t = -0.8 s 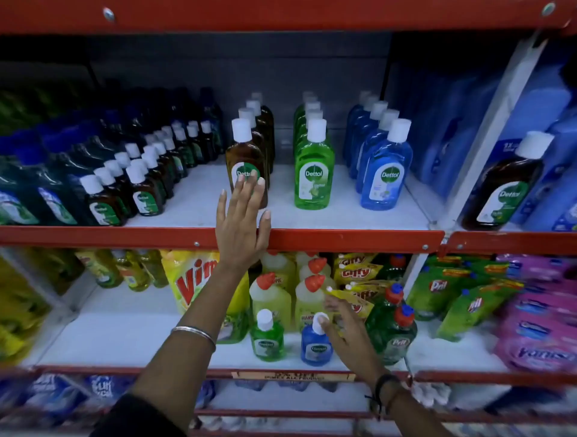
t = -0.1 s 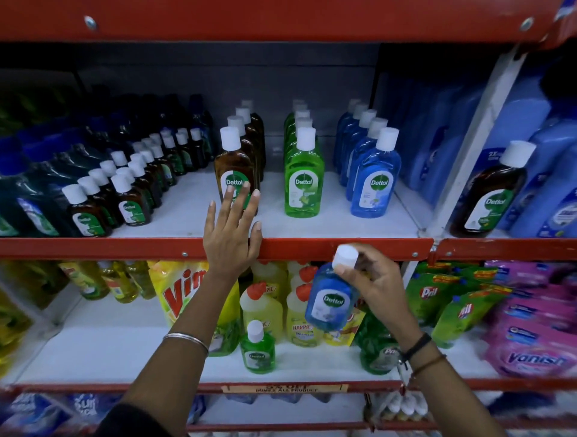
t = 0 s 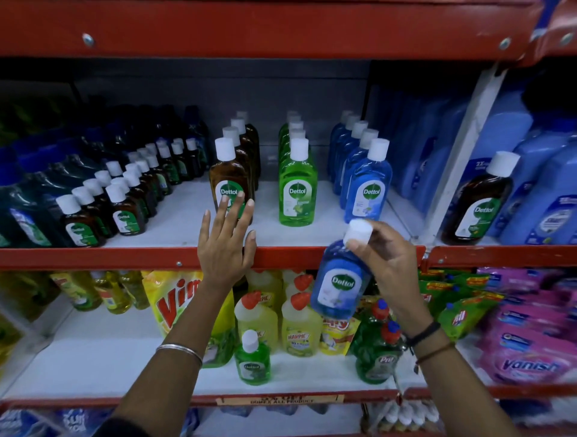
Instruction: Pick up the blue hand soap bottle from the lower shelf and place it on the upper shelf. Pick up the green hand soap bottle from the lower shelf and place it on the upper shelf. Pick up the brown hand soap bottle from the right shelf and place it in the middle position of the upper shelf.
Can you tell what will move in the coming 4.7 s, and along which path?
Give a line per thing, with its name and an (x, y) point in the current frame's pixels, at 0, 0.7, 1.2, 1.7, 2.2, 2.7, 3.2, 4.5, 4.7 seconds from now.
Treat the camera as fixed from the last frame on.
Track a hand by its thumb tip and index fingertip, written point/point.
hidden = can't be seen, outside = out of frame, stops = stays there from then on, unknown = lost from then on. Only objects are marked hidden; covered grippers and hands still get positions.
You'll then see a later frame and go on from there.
blue Dettol bottle with white cap: (342, 275) (375, 204) stops
green Dettol bottle with white cap: (252, 360) (252, 360) (252, 360) (246, 361) (256, 337) (293, 203) (294, 205) stops
brown Dettol bottle with white cap: (480, 205) (480, 205) (480, 205) (480, 205) (480, 205) (480, 205) (480, 205) (483, 205) (496, 203)
left hand: (250, 226)/(248, 197) (249, 227)/(247, 198) (235, 232)/(231, 202) (219, 233)/(214, 204) (219, 233)/(216, 204) (232, 221)/(224, 192) (231, 225)/(225, 196) stops
right hand: (350, 241)/(354, 224) (380, 163)/(385, 152) (365, 227)/(372, 211) (237, 357)/(247, 328) (254, 316)/(259, 297) (305, 152)/(312, 145) (293, 166)/(298, 156) (487, 164)/(515, 158) (504, 154)/(548, 156)

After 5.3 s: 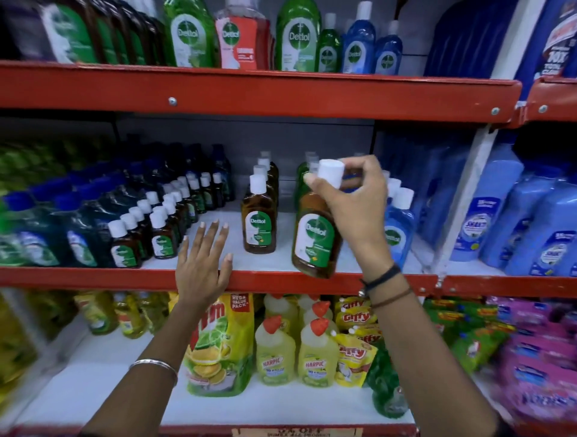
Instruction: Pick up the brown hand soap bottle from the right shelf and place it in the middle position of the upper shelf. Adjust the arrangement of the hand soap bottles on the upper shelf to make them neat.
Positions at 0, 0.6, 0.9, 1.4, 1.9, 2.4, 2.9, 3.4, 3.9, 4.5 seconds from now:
brown Dettol bottle with white cap: (318, 226) (261, 232) (264, 232) (256, 232) stops
left hand: (229, 253)/(224, 227) (225, 253)/(227, 228) (238, 236)/(239, 217) (223, 231)/(239, 212) (222, 232)/(234, 213) (301, 223)/(295, 204) (307, 234)/(304, 212) (373, 245)/(365, 225) (397, 229)/(376, 215) (406, 237)/(382, 218)
right hand: (307, 174)/(337, 167) (244, 198)/(265, 189) (261, 220)/(280, 204) (274, 233)/(272, 226) (274, 230)/(270, 223) (347, 239)/(345, 225) (363, 226)/(340, 223) (427, 251)/(421, 232) (434, 237)/(412, 225) (436, 234)/(414, 223)

